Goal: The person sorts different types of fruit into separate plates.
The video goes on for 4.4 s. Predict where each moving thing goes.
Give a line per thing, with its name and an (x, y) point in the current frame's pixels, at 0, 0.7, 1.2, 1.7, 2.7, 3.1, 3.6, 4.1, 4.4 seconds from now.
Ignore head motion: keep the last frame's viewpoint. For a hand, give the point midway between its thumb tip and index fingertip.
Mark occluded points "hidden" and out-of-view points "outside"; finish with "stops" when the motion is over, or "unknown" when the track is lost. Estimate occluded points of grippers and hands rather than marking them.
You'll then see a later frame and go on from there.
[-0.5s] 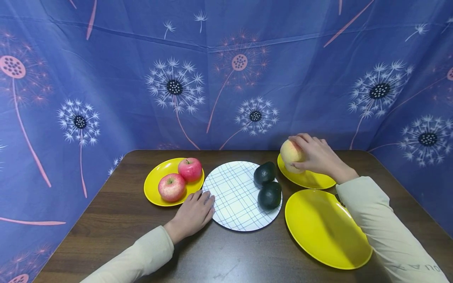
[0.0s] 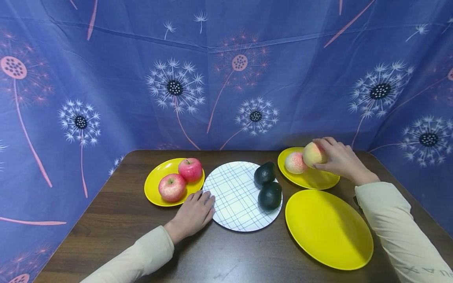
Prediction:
yellow-pink peach: (316, 155) (325, 164) (325, 168) stops
right hand: (320, 155) (328, 163) (327, 167) (326, 168) (325, 165) (320, 161) (304, 166) (288, 181) (282, 191)

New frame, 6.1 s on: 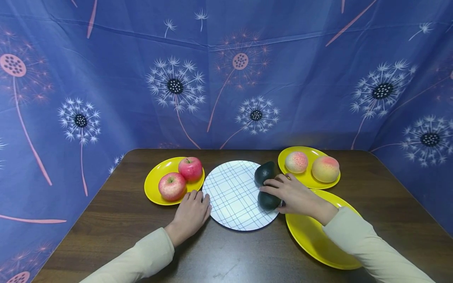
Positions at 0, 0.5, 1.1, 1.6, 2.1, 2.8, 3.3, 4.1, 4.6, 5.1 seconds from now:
dark green avocado: (270, 197) (275, 195) (293, 196) (303, 201) stops
right hand: (272, 203) (278, 200) (297, 201) (307, 206) (311, 210) (312, 210) (309, 204) (283, 185) (274, 180) (270, 179)

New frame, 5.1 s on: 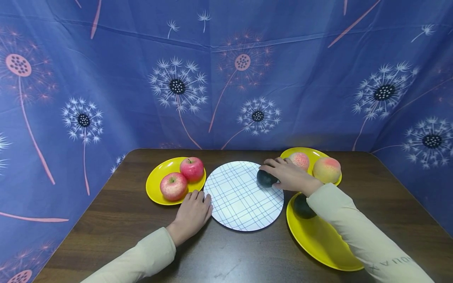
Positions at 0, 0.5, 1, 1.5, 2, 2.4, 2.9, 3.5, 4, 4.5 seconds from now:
dark green avocado: (268, 176) (267, 176) (268, 176) (271, 176) (279, 176) (293, 175) (312, 178) (333, 183) (339, 195) (338, 206)
right hand: (271, 179) (269, 181) (270, 181) (272, 181) (281, 180) (296, 180) (317, 183) (336, 187) (342, 199) (341, 212)

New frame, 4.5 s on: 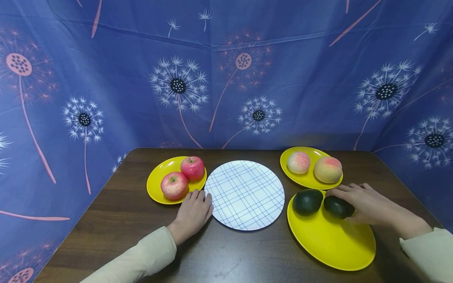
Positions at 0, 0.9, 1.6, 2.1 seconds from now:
dark green avocado: (339, 206) (336, 214) stops

